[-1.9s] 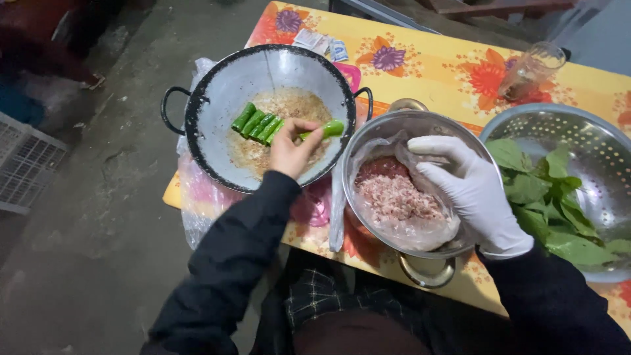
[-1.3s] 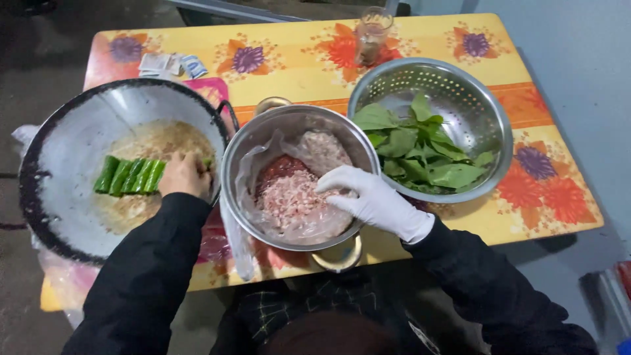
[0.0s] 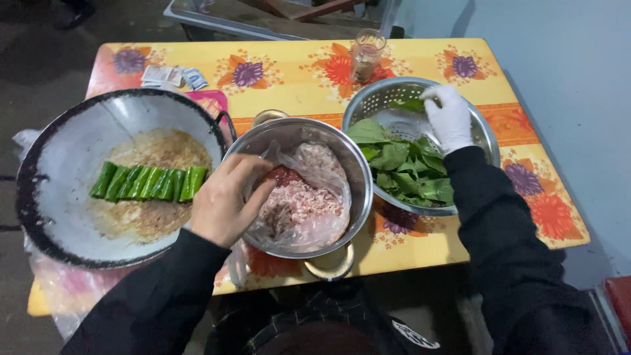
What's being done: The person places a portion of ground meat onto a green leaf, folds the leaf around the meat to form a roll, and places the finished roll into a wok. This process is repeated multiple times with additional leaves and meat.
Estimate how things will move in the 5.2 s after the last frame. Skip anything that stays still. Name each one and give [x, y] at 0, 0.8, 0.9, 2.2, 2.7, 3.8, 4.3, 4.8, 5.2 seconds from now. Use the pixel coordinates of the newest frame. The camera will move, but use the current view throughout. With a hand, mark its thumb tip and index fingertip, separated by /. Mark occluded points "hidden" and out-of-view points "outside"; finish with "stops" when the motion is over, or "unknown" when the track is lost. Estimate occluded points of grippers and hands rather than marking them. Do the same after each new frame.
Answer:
green wrapping leaf: [412, 105] [217, 206] [220, 207] [249, 196] [261, 200] [273, 199] [269, 207] [268, 211] [258, 210]
portion of ground meat: hidden hidden hidden [285, 184] [253, 193] [257, 191] [265, 192] [267, 189] [262, 191]
left hand: [275, 184]/[270, 169] [215, 192]/[212, 174] [215, 193]/[212, 175] [244, 203]/[234, 170] [255, 204]/[257, 175] [256, 194]/[264, 178] [257, 195]/[266, 181] [264, 196]/[268, 183] [247, 193]/[258, 183]
right hand: [428, 102]/[422, 98] [263, 210]/[257, 195] [263, 216]/[261, 196] [291, 197]/[274, 184] [254, 206]/[248, 184] [256, 205]/[244, 182] [256, 201]/[251, 185] [260, 208]/[253, 177] [266, 211]/[256, 170]

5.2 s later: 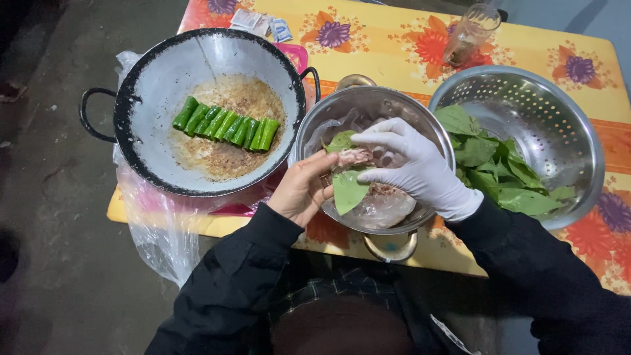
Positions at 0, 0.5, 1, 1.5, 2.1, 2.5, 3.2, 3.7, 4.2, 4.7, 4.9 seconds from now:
green wrapping leaf: [347, 176] [349, 175] [340, 167] [347, 174] [342, 177] [327, 140] [314, 138] [315, 144] [191, 95] [181, 107] [180, 108]
portion of ground meat: [354, 158] [347, 157] [340, 150] [349, 160] hidden hidden hidden hidden hidden hidden hidden
left hand: [337, 156]/[345, 149] [360, 163]/[347, 145] [343, 151]/[335, 138] [340, 160]/[342, 149] [335, 154]/[338, 142] [339, 156]/[340, 144] [331, 151]/[318, 153] [320, 153]/[307, 136] [203, 104]/[188, 102] [176, 121]/[180, 112] [213, 100]/[212, 88]
right hand: [357, 179]/[357, 134] [365, 161]/[364, 137] [383, 168]/[375, 153] [347, 169]/[346, 149] [363, 173]/[333, 149] [341, 147]/[347, 136] [325, 141]/[334, 132] [316, 150]/[321, 133] [389, 122]/[383, 91] [491, 149]/[478, 139] [483, 121]/[497, 113]

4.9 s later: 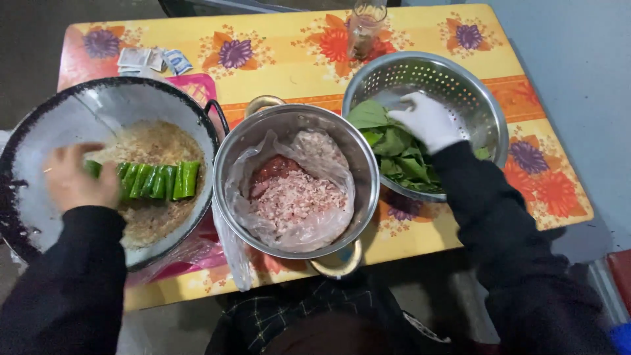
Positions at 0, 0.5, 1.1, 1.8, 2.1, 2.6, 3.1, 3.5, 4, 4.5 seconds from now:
green wrapping leaf: [368, 115] [386, 111] [191, 179] [236, 212] [239, 204] [237, 207] [240, 206] [285, 215] stops
portion of ground meat: hidden hidden hidden hidden hidden hidden [307, 185] [250, 200] [252, 204] [260, 199]
left hand: [106, 162]/[101, 150] [367, 133]/[347, 80] [196, 175]/[180, 164] [231, 209]/[226, 194] [235, 206]/[228, 192] [235, 207]/[229, 193] [239, 211]/[229, 186] [272, 214]/[266, 185] [263, 210]/[263, 184] [252, 205]/[259, 185]
right hand: [387, 113]/[399, 101] [399, 111]/[400, 81] [324, 191]/[300, 168] [326, 204]/[322, 182] [326, 202]/[322, 186] [321, 200]/[316, 187] [308, 196]/[302, 183] [252, 212]/[244, 197] [257, 212]/[256, 194] [253, 212]/[250, 191]

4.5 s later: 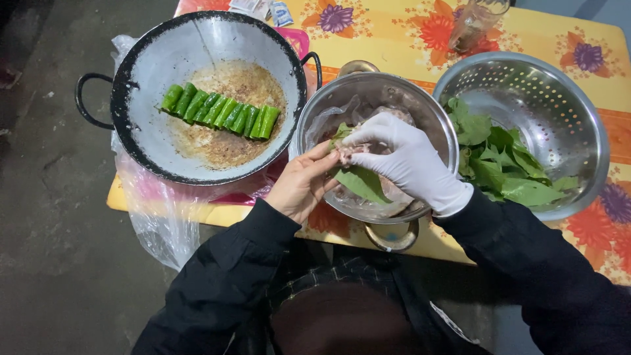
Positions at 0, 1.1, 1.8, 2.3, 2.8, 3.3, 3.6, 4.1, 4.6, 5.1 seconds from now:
green wrapping leaf: [358, 176] [355, 187] [341, 195] [340, 195] [347, 184] [343, 172] [343, 172] [345, 180] stops
portion of ground meat: [347, 153] [339, 159] [336, 162] [335, 162] [338, 152] [333, 146] [334, 146] [337, 153] stops
left hand: [335, 157]/[343, 142] [334, 162]/[342, 152] [353, 169]/[344, 150] [355, 169]/[347, 152] [357, 158]/[345, 140] [312, 135]/[328, 136] [312, 143]/[326, 136] [320, 161]/[327, 145] [333, 158]/[337, 141] [334, 154]/[338, 139]
right hand: [342, 160]/[345, 140] [346, 170]/[341, 152] [360, 165]/[355, 154] [361, 169]/[353, 156] [353, 167]/[360, 150] [371, 172]/[365, 159] [369, 183]/[358, 168] [340, 172]/[338, 133] [342, 165]/[339, 141] [335, 174]/[334, 127]

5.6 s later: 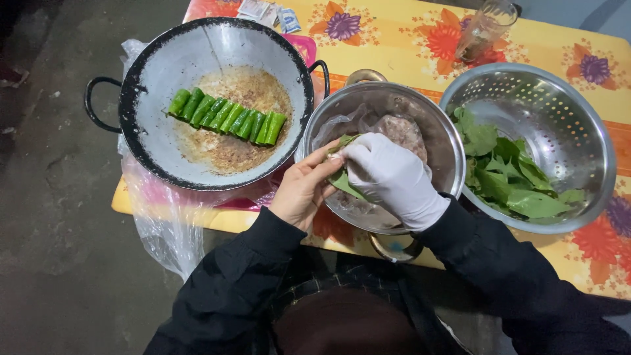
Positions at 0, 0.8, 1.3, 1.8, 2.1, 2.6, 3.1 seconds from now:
green wrapping leaf: [344, 175] [357, 162] [352, 166] [351, 176] [349, 177] [344, 169] [352, 179]
portion of ground meat: [345, 155] [342, 148] [334, 145] [339, 152] [329, 153] [332, 149] hidden
left hand: [343, 160]/[341, 142] [356, 153]/[342, 133] [320, 139]/[326, 134] [344, 156]/[342, 137] [348, 156]/[341, 136] [314, 137]/[326, 134] [339, 157]/[345, 139]
right hand: [346, 157]/[347, 155] [351, 151]/[355, 142] [376, 160]/[374, 149] [353, 154]/[347, 141] [352, 153]/[347, 145] [385, 159]/[375, 149] [346, 161]/[348, 143]

